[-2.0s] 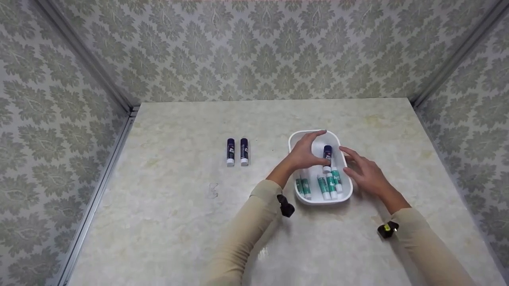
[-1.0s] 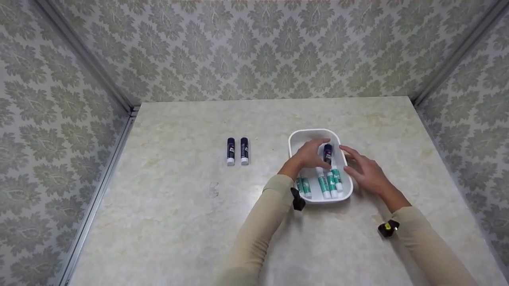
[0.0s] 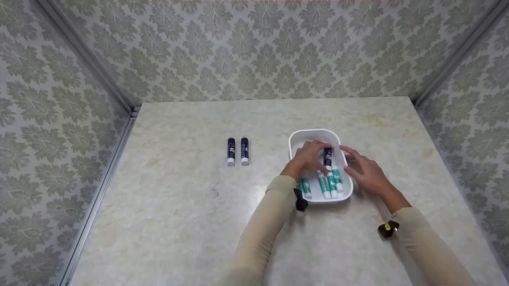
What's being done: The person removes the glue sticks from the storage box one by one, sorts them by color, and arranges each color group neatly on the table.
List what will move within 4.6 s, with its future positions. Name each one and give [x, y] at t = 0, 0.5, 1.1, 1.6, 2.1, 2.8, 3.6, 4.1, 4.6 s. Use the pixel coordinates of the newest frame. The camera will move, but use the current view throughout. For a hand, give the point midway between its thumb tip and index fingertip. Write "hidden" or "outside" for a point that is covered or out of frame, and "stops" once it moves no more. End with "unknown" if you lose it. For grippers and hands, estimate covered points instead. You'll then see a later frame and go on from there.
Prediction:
dark blue glue stick: [328, 158] [327, 159] [327, 153] [325, 149] [319, 147] [299, 146] [267, 144] [244, 144] [227, 145]
left hand: [325, 158] [325, 158] [325, 152] [324, 147] [317, 145] [297, 144] [265, 143] [242, 143] [225, 143]

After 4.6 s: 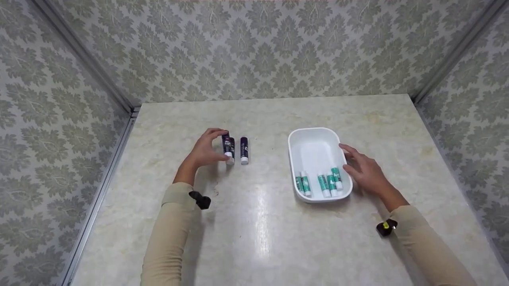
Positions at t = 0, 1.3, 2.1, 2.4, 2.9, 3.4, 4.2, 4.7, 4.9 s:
left hand: [225, 143] [225, 150] [227, 151] [228, 151] [229, 151] [231, 147] [255, 140] [278, 144] [288, 146]

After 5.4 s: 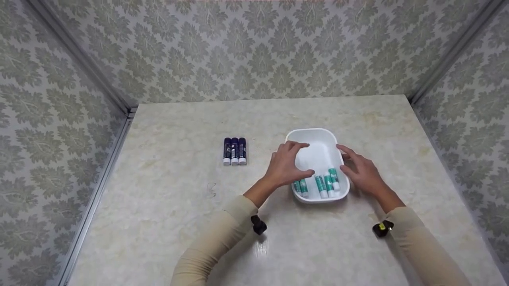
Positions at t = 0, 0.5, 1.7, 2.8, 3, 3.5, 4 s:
left hand: [307, 157] [321, 167] [329, 173] [330, 176] [331, 176] [332, 173] [329, 171]

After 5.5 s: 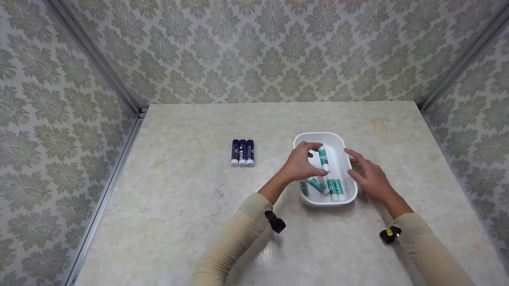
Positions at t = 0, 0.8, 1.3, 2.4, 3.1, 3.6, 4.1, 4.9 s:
green and white glue stick: [324, 159] [297, 157] [281, 165] [263, 183] [258, 185] stops
left hand: [320, 157] [294, 155] [277, 164] [259, 180] [255, 183] [255, 182] [257, 176] [284, 166]

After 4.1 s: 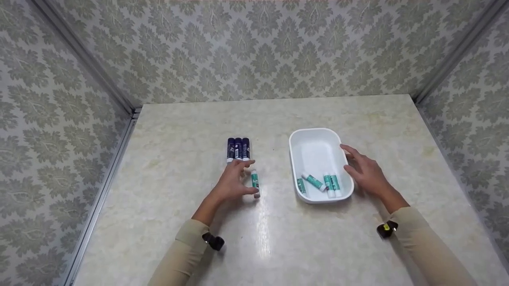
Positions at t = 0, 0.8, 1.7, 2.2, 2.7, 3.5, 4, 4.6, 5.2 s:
left hand: [253, 174] [280, 164] [320, 169] [331, 171] [333, 173] [328, 179] [327, 182] stops

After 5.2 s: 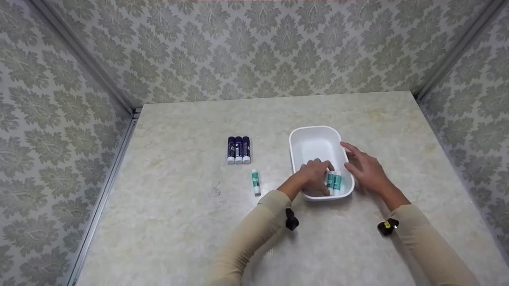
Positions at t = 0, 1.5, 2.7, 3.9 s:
green and white glue stick: [331, 182] [334, 173] [310, 161] [262, 164]
left hand: [326, 182] [331, 174] [307, 161] [260, 163]

